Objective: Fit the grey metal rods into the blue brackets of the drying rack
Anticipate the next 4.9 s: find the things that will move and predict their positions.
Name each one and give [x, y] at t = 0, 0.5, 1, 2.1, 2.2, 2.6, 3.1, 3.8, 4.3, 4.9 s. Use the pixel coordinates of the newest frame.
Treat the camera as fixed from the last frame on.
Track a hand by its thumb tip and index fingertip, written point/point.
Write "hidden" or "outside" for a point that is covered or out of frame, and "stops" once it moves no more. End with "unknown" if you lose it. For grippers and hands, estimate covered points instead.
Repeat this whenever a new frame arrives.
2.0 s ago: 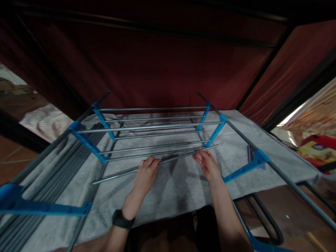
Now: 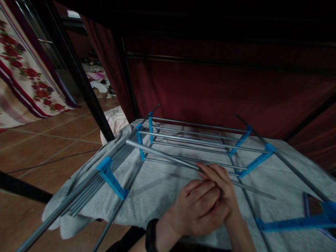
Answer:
grey metal rod: [210, 172] [197, 176] [187, 168] [187, 169] [187, 170] [186, 170] [184, 167] [187, 165] [189, 157] [173, 149]
left hand: [215, 205]/[225, 204] [186, 176]/[197, 167] [170, 169]/[176, 168] [177, 171]/[180, 170] [178, 171]/[181, 170] [178, 172]/[180, 170] [175, 168]/[178, 165] [169, 162]/[173, 162] [190, 172]/[190, 165] [185, 156]/[185, 153]
right hand: [202, 176]/[196, 167] [197, 177]/[191, 173] [228, 174]/[227, 167] [239, 170]/[241, 174] [238, 172]/[239, 174] [236, 176]/[237, 175] [240, 177]/[241, 176] [223, 169]/[224, 169] [222, 164]/[224, 166] [221, 170]/[212, 173]

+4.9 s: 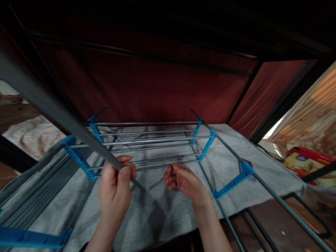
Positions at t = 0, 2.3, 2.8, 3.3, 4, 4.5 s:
grey metal rod: [113, 161] [154, 178] [146, 173] [130, 166] [141, 152] [150, 169]
left hand: [129, 165]/[132, 161] [97, 183]/[92, 183] [88, 176]/[90, 176] [119, 169]/[120, 165] [142, 170]/[144, 162] [131, 182]/[135, 176]

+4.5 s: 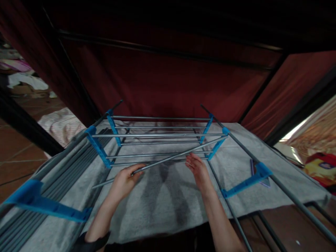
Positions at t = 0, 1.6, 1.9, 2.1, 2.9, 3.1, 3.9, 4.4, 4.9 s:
grey metal rod: [160, 162] [160, 169] [155, 164] [149, 159] [163, 150] [158, 161] [157, 169] [170, 165] [173, 164]
left hand: [143, 172]/[146, 167] [111, 165]/[105, 161] [121, 155]/[116, 151] [129, 155]/[124, 148] [145, 163]/[152, 155] [143, 169]/[150, 163] [136, 176]/[142, 172] [123, 176]/[125, 174] [122, 172]/[118, 169]

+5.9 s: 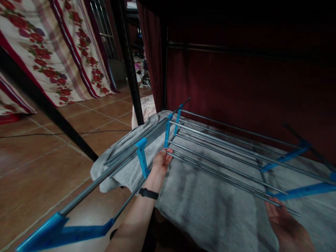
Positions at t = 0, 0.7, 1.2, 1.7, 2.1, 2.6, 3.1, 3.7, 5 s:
grey metal rod: [213, 174] [214, 171] [214, 170] [210, 167] [214, 168] [215, 170] [212, 172] [207, 176] [211, 172]
left hand: [167, 151]/[166, 149] [167, 149]/[167, 148] [168, 146]/[168, 144] [163, 147]/[162, 145] [160, 148]/[162, 145] [161, 151]/[163, 147] [160, 154]/[161, 148] [154, 151]/[160, 149] [164, 146]/[165, 144]

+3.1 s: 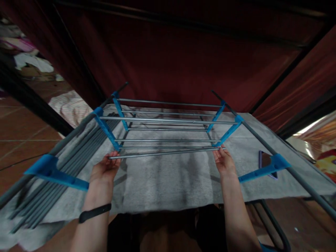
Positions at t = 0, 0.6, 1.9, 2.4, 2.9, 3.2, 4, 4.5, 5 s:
grey metal rod: [170, 153] [167, 158] [170, 153] [167, 157] [168, 155] [160, 156] [169, 151] stops
left hand: [110, 161]/[108, 155] [99, 162]/[105, 156] [112, 150]/[112, 147] [108, 155]/[110, 152] [107, 156]/[107, 155] [115, 158]/[113, 154] [125, 156]/[126, 151] stops
right hand: [219, 149]/[222, 147] [227, 157]/[224, 152] unknown

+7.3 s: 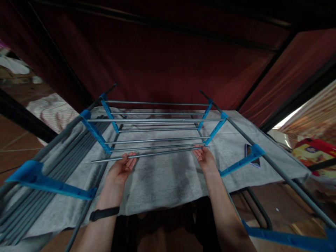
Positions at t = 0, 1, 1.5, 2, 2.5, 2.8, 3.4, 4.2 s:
grey metal rod: [155, 153] [158, 154] [159, 155] [150, 157] [137, 158] [145, 157] [160, 153] [162, 150]
left hand: [129, 159]/[127, 156] [132, 157]/[131, 155] [140, 157]/[138, 156] [146, 158]/[143, 156] [147, 158]/[144, 156] [146, 156]/[143, 156] [121, 156]/[122, 154] [152, 150]/[150, 149]
right hand: [201, 147]/[201, 146] [212, 145]/[211, 148] [211, 150]/[211, 148] [205, 151]/[204, 147] [193, 152]/[193, 152] [199, 150]/[198, 150] [212, 147]/[214, 147] [185, 149]/[186, 149]

